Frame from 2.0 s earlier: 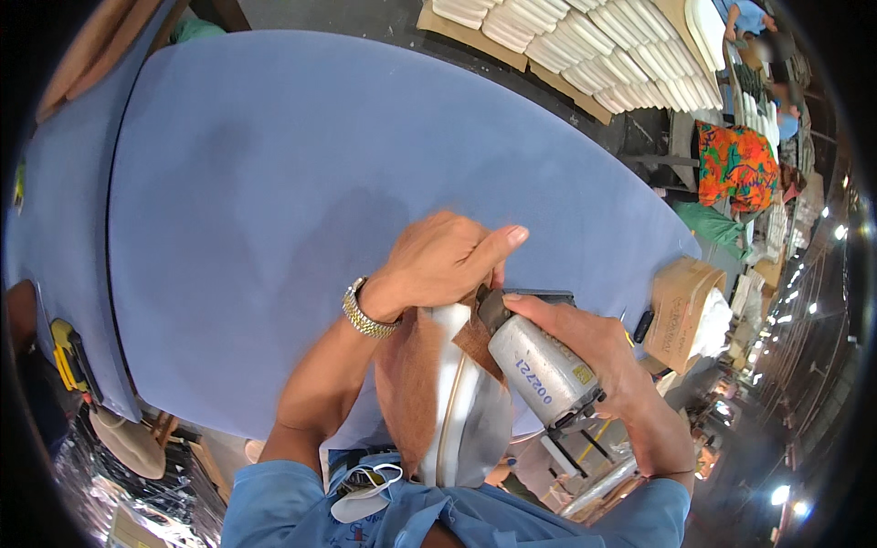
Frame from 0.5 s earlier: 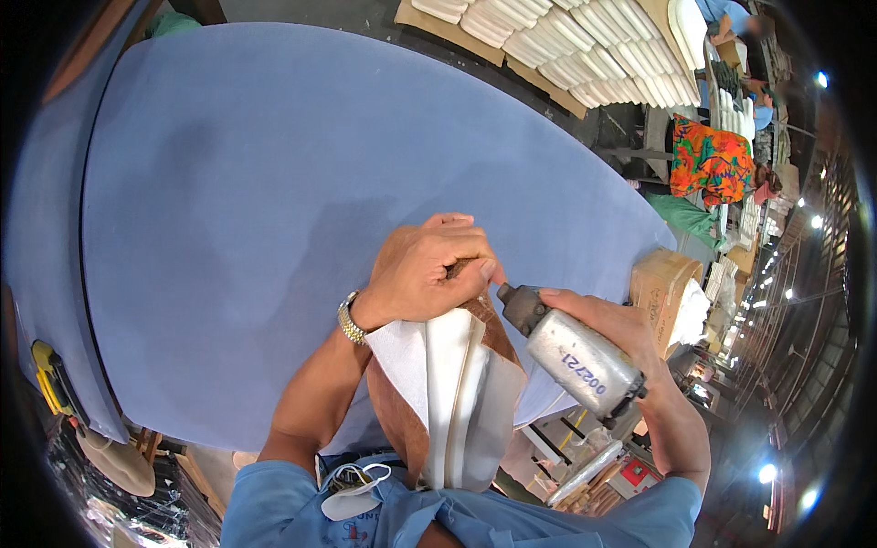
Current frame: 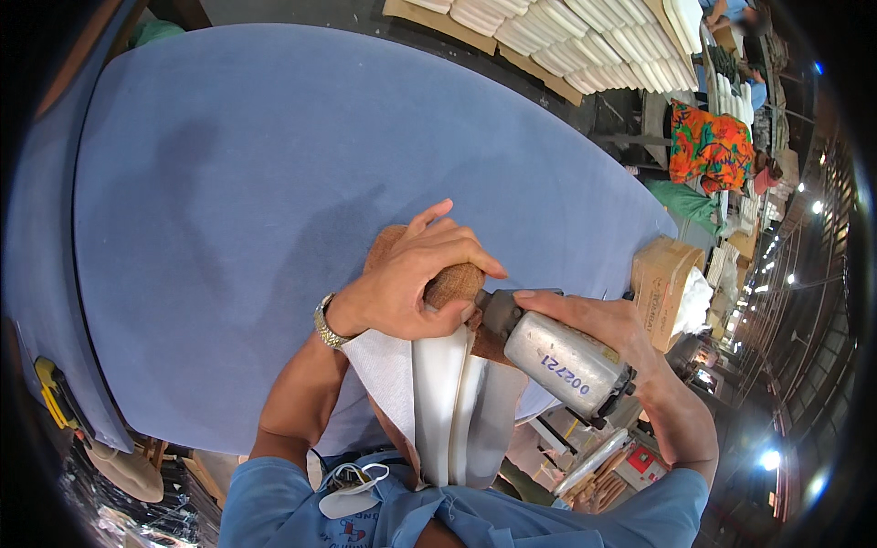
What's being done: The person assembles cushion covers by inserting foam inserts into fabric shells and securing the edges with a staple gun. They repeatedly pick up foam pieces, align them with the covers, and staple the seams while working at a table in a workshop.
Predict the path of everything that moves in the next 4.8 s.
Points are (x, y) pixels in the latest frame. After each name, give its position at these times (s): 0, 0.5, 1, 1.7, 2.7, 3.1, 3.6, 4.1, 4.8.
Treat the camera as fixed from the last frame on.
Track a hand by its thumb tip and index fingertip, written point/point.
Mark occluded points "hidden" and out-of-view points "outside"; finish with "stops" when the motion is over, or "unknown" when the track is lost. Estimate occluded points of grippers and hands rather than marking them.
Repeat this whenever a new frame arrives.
brown fabric-covered cushion: (436, 367) (432, 360) (406, 355) (397, 366) outside outside outside (367, 529) (331, 458)
silver pneumatic staple gun: (562, 360) (538, 354) (519, 358) (505, 358) (518, 388) stops
left hand: (459, 314)/(493, 279) (440, 322)/(481, 274) (445, 242)/(486, 224) (431, 229)/(465, 180) outside outside outside outside (201, 457)/(209, 432)
right hand: (548, 392)/(521, 294) (534, 402)/(491, 285) (510, 380)/(470, 284) (503, 388)/(460, 276) (562, 398)/(580, 356) (594, 538)/(546, 540) outside/(499, 542) (424, 428)/(364, 395) (502, 444)/(460, 420)

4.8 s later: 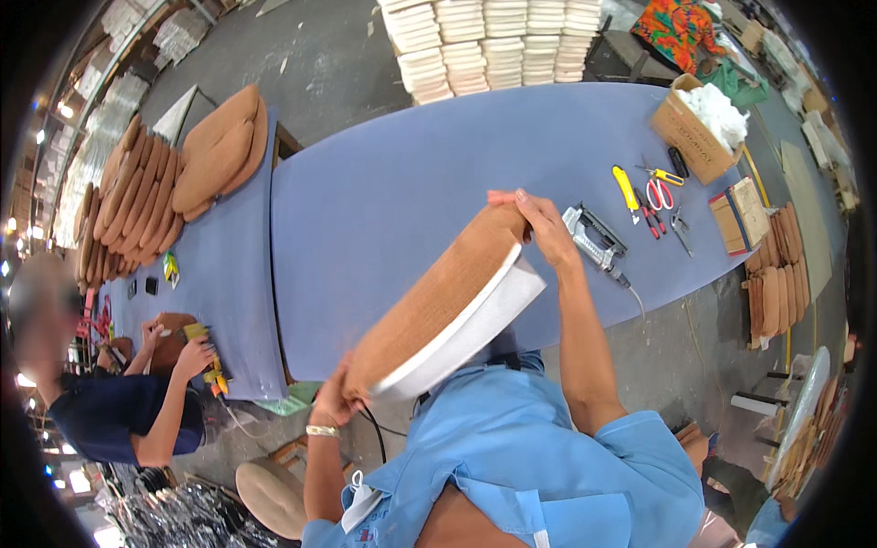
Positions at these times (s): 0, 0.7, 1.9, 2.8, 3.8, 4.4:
brown fabric-covered cushion: (438, 304) (479, 242) (526, 224) (525, 192) (531, 180) (530, 188)
silver pneumatic staple gun: (593, 238) (593, 238) (593, 238) (593, 238) (593, 238) (614, 244)
left hand: (344, 364)/(358, 356) (490, 252)/(451, 230) (516, 123)/(530, 144) (508, 132)/(524, 134) (530, 138)/(537, 136) (540, 157)/(538, 131)
right hand: (516, 193)/(493, 205) (484, 172)/(483, 158) (526, 136)/(525, 138) (533, 150)/(534, 155) (545, 151)/(548, 159) (584, 249)/(587, 247)

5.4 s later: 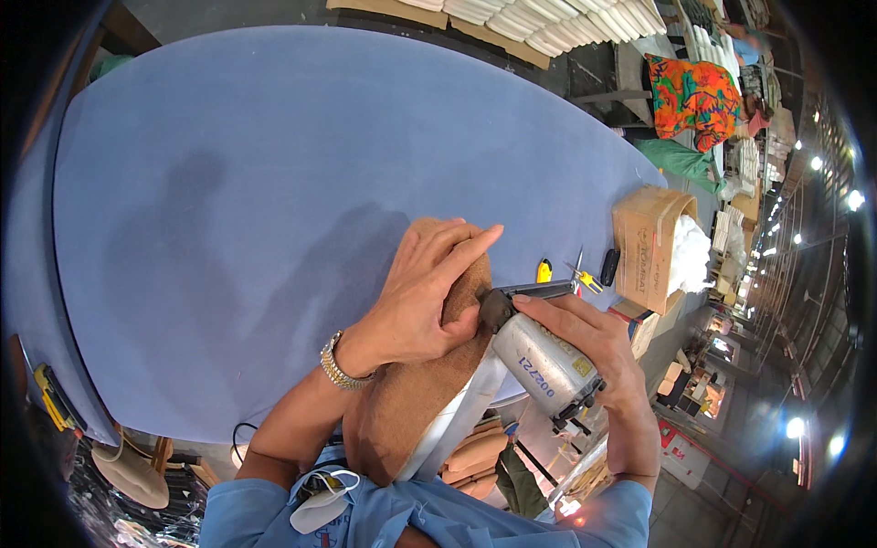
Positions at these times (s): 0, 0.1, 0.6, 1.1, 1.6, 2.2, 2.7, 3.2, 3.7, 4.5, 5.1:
brown fabric-covered cushion: (418, 373) (416, 370) (416, 367) (423, 343) (428, 346) (421, 348) (408, 350) (465, 507) (478, 515) (269, 407) (266, 327)
silver pneumatic staple gun: (541, 356) (541, 360) (545, 347) (538, 338) (542, 329) (530, 312) (554, 339) (468, 368) stops
left hand: (461, 314)/(499, 229) (460, 314)/(496, 228) (463, 311)/(500, 226) (508, 223)/(480, 260) (512, 220)/(482, 257) (503, 206)/(478, 251) (465, 200)/(445, 216) outside (488, 529)/(433, 535) (280, 536)/(213, 508) (226, 418)/(206, 411)
right hand: (540, 376)/(522, 296) (542, 377)/(521, 298) (546, 362)/(519, 283) (537, 356)/(508, 271) (527, 339)/(511, 262) (519, 371)/(498, 247) (528, 361)/(554, 298) (511, 325)/(521, 292) (611, 509)/(544, 465) (326, 234)/(300, 204) outside

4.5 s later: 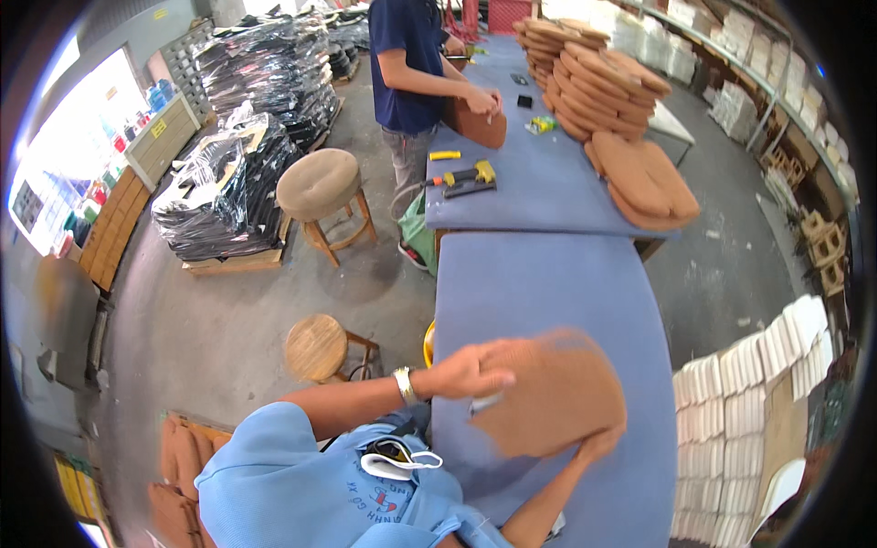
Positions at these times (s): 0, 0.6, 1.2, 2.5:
brown fabric-covered cushion: (551, 395) (506, 393) (502, 394) (531, 378)
left hand: (513, 380)/(525, 336) (440, 349)/(435, 330) (430, 359)/(420, 341) (457, 375)/(467, 396)
right hand: (620, 415)/(617, 402) outside (536, 480)/(536, 473) (476, 408)/(485, 410)

